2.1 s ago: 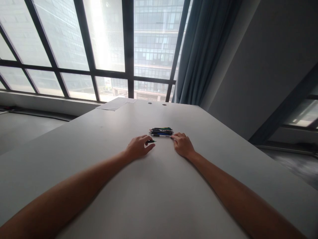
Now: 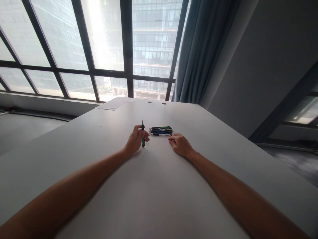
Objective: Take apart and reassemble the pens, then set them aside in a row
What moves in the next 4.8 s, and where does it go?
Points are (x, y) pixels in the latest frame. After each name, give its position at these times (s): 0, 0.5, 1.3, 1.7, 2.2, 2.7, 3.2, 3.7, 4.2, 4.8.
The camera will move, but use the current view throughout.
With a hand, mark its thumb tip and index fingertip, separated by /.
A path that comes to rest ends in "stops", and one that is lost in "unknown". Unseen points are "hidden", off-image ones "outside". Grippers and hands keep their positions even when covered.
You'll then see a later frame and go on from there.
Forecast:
green pen with black grip: (143, 135) (149, 138) (150, 143) (150, 144) (150, 143) (150, 144) (151, 143) (151, 143) (155, 141) (160, 137)
left hand: (145, 131)/(145, 129) (148, 139)/(152, 137) (150, 145)/(156, 143) (151, 145)/(157, 143) (151, 145)/(155, 143) (151, 145)/(156, 144) (152, 144)/(157, 141) (152, 145)/(157, 141) (156, 142)/(158, 140) (157, 143)/(159, 140)
right hand: (171, 141)/(168, 141) (166, 139)/(163, 138) (162, 144)/(159, 143) (162, 144)/(160, 144) (163, 145)/(160, 144) (162, 144)/(161, 144) (164, 142)/(162, 141) (163, 142)/(161, 141) (162, 137)/(161, 135) (169, 128)/(169, 128)

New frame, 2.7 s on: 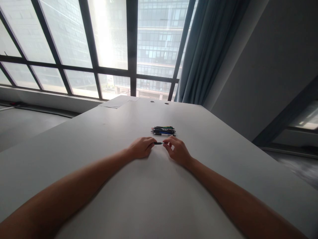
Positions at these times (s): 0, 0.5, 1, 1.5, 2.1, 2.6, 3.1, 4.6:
green pen with black grip: (153, 143) (153, 143) (153, 143) (157, 141) (162, 138) (163, 137) (162, 137) (157, 140)
left hand: (153, 145)/(158, 144) (154, 144)/(159, 141) (154, 144)/(159, 141) (158, 142)/(161, 140) (159, 143)/(162, 140) (158, 140)/(159, 140) (157, 140)/(159, 141) (159, 143)/(160, 140)
right hand: (165, 144)/(163, 144) (166, 142)/(164, 141) (165, 143)/(163, 142) (165, 137)/(164, 136) (172, 129)/(172, 129) (174, 129)/(171, 128) (172, 130)/(169, 130) (166, 140)/(165, 137)

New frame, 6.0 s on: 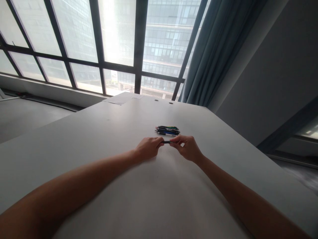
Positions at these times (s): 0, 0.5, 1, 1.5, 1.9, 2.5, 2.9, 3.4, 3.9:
green pen with black grip: (162, 142) (163, 143) (162, 142) (162, 143) (163, 143) (164, 144) (167, 139) (167, 142) (195, 134)
left hand: (163, 143)/(162, 145) (164, 144)/(163, 146) (163, 144)/(162, 145) (164, 144)/(162, 145) (163, 145)/(162, 146) (164, 146)/(163, 146) (163, 141)/(163, 139) (168, 145)/(164, 143) (166, 145)/(165, 141)
right hand: (168, 144)/(169, 142) (169, 143)/(170, 148) (168, 144)/(170, 144) (171, 144)/(171, 146) (170, 145)/(170, 144) (172, 142)/(176, 152) (178, 136)/(179, 146) (173, 145)/(162, 140) (208, 117)/(197, 133)

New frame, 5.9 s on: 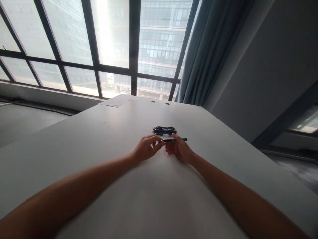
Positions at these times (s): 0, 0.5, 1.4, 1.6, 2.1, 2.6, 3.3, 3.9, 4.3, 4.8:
green pen with black grip: (174, 140) (184, 142) (184, 141) (182, 144) (174, 144) (174, 144) (171, 141) (170, 138) (185, 132) (206, 139)
left hand: (163, 144)/(163, 144) (158, 148)/(159, 147) (159, 148)/(160, 147) (159, 148)/(160, 147) (168, 158)/(172, 152) (168, 158)/(175, 154) (167, 156)/(172, 147) (168, 159)/(173, 150) (167, 161)/(172, 149) (166, 159)/(169, 154)
right hand: (172, 133)/(164, 144) (168, 144)/(171, 145) (170, 145)/(173, 146) (172, 138)/(171, 140) (172, 141)/(172, 138) (170, 141)/(172, 139) (173, 141)/(171, 132) (169, 143)/(165, 139) (183, 133)/(180, 128) (205, 139)/(204, 137)

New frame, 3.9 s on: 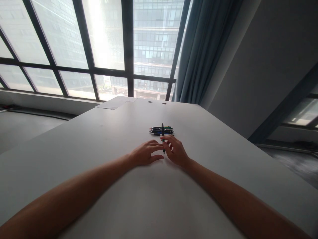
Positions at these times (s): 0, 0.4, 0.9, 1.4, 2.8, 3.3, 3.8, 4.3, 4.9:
green pen with black grip: (163, 138) (179, 131) (201, 136) stops
white pen with black grip: (162, 135) (162, 135) (162, 135) (162, 135) (163, 136) (154, 134) (154, 139) (155, 141) (155, 142)
left hand: (164, 159)/(168, 149) (163, 160)/(168, 148) (162, 158)/(165, 153) (162, 158)/(165, 154) (156, 145)/(156, 146) (155, 136)/(157, 135) (153, 140)/(154, 141) (154, 142)/(154, 143) (154, 142)/(153, 145)
right hand: (164, 143)/(160, 139) (178, 132)/(176, 127) (201, 136)/(200, 134) (199, 136)/(199, 135) (171, 140)/(171, 140) (162, 140)/(160, 141) (163, 142)/(162, 138) (163, 141)/(162, 145) (164, 138)/(163, 146)

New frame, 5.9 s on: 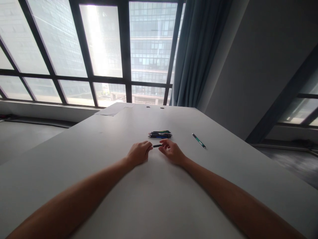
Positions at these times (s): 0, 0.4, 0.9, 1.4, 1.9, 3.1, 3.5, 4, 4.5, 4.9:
small pen tip cone: hidden hidden (166, 141) (165, 143) (173, 140) (177, 142) hidden hidden hidden hidden
left hand: (152, 147)/(151, 150) (151, 147)/(151, 149) (149, 145)/(154, 139) (152, 144)/(150, 145) (153, 146)/(150, 146) (152, 148)/(149, 148) (152, 147)/(150, 147) (152, 147)/(151, 148) (154, 148)/(149, 147) (156, 149)/(148, 154)
right hand: (159, 147)/(159, 145) (162, 146)/(161, 145) (166, 144)/(165, 143) (165, 144)/(165, 143) (174, 142)/(171, 141) (178, 143)/(176, 141) (168, 142)/(167, 140) (161, 147)/(161, 148) (166, 144)/(165, 144) (160, 147)/(159, 149)

